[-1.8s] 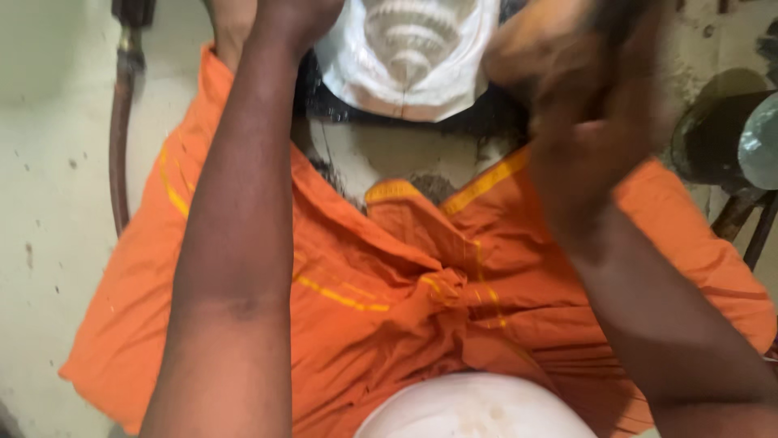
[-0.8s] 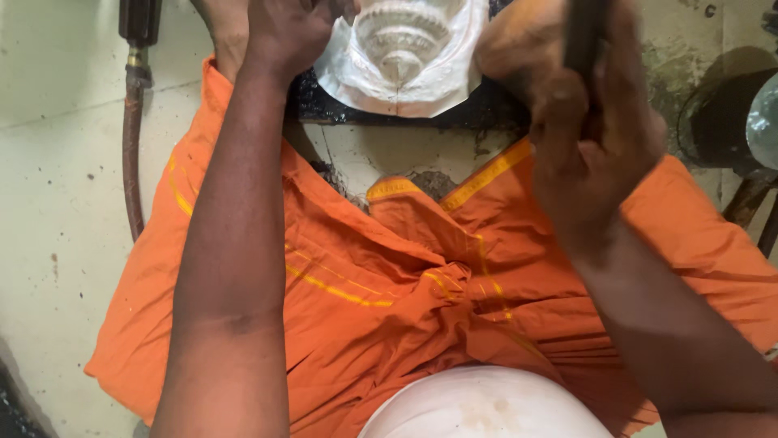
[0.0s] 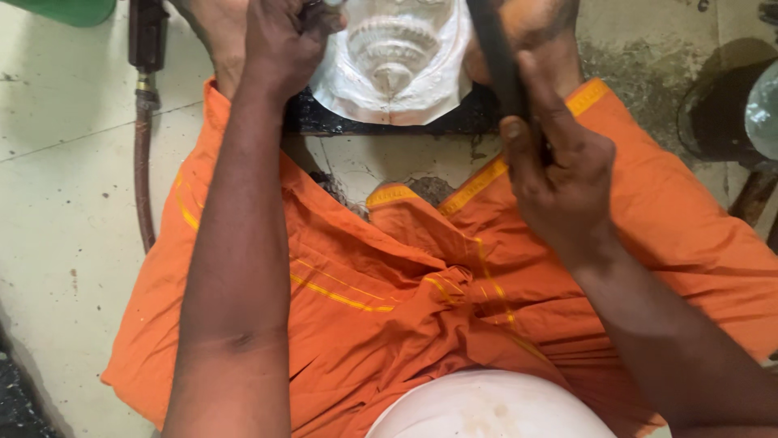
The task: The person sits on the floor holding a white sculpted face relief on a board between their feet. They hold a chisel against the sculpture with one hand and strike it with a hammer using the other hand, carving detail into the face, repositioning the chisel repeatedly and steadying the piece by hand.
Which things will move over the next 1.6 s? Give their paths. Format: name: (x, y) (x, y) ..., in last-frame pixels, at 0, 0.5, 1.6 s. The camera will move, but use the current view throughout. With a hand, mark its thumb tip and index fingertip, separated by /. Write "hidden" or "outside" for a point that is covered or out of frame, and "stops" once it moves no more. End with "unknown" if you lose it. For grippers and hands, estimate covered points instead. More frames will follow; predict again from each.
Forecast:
wooden-handled hammer: (496, 46) (530, 60) (473, 69)
rod-shaped chisel: (328, 10) (333, 24) (355, 41)
left hand: (322, 12)/(321, 15) (334, 33)/(327, 31) (358, 51)/(359, 44)
right hand: (514, 125)/(534, 67) (504, 124)/(522, 60) (509, 133)/(511, 89)

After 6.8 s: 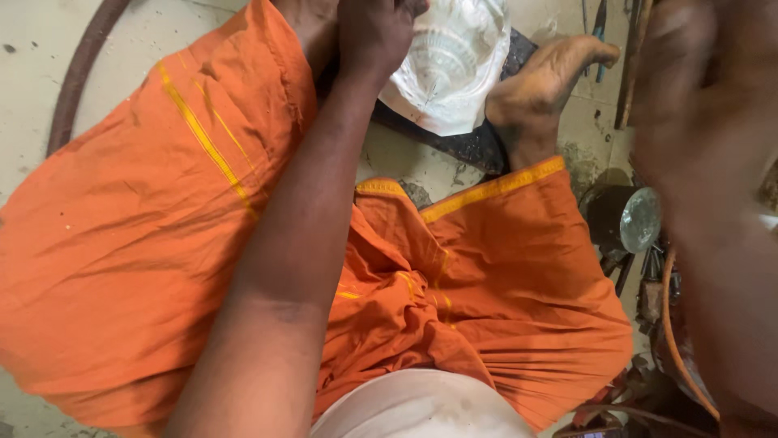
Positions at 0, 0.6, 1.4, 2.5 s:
wooden-handled hammer: hidden (527, 58) (470, 85) (538, 167)
rod-shaped chisel: hidden (390, 18) (400, 47) (403, 23)
right hand: (649, 44)/(636, 51) (542, 123)/(540, 79) (536, 162)/(527, 112) (513, 214)/(517, 190)

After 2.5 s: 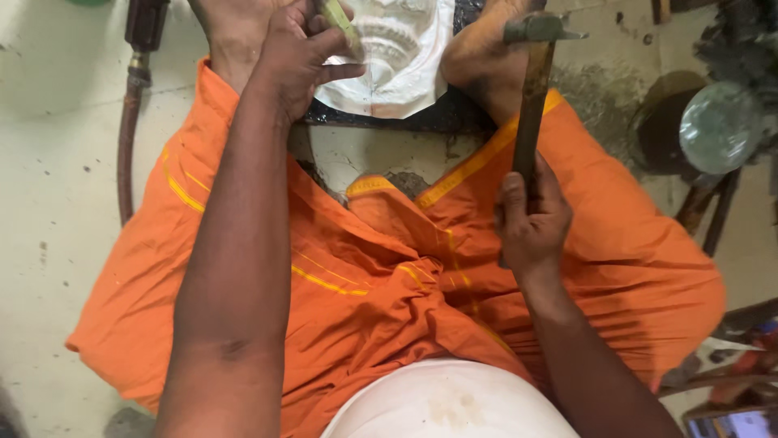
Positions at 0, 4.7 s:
wooden-handled hammer: (531, 109) (515, 136)
left hand: (351, 29)/(348, 16) (367, 86)/(364, 83)
right hand: (515, 171)/(518, 143) (506, 188)/(523, 155)

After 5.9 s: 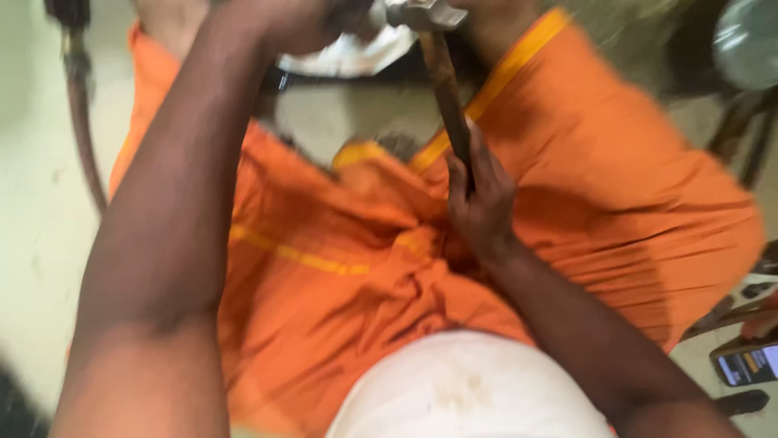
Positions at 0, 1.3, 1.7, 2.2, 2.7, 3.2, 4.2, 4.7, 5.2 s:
wooden-handled hammer: (445, 88) (581, 31) outside outside outside (459, 8) (414, 48) outside outside
rod-shaped chisel: hidden hidden outside outside outside (331, 0) outside (304, 4) outside
right hand: (485, 155)/(495, 137) (532, 129)/(551, 89) (508, 87)/(515, 13) (449, 13)/outside (468, 66)/outside (517, 63)/outside (476, 40)/outside (464, 59)/outside (551, 73)/(567, 13)

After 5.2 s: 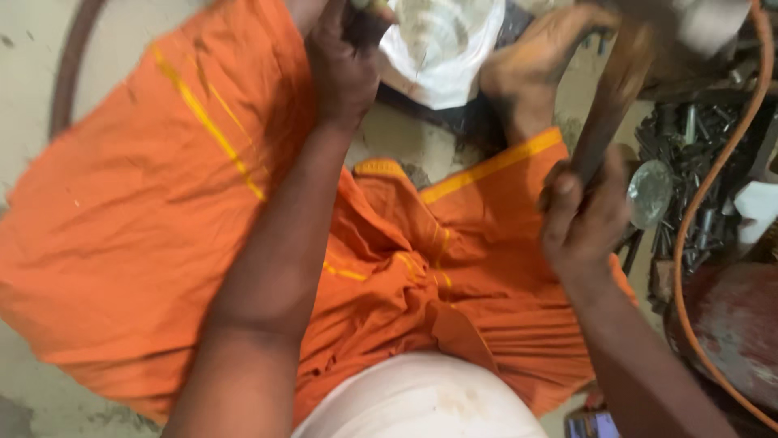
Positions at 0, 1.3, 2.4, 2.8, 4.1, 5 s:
wooden-handled hammer: (614, 97) (457, 188) (479, 233) (455, 187) (486, 177) (497, 128)
rod-shaped chisel: (374, 10) (410, 94) (414, 89) (428, 110) (413, 96) outside
left hand: (386, 17)/(381, 13) (424, 124)/(443, 103) (424, 119)/(441, 94) (412, 119)/(439, 87) (412, 130)/(434, 106) outside
right hand: (572, 178)/(593, 147) (456, 207)/(470, 212) (450, 224)/(454, 219) (451, 220)/(455, 224) (469, 206)/(477, 220) (487, 175)/(514, 142)

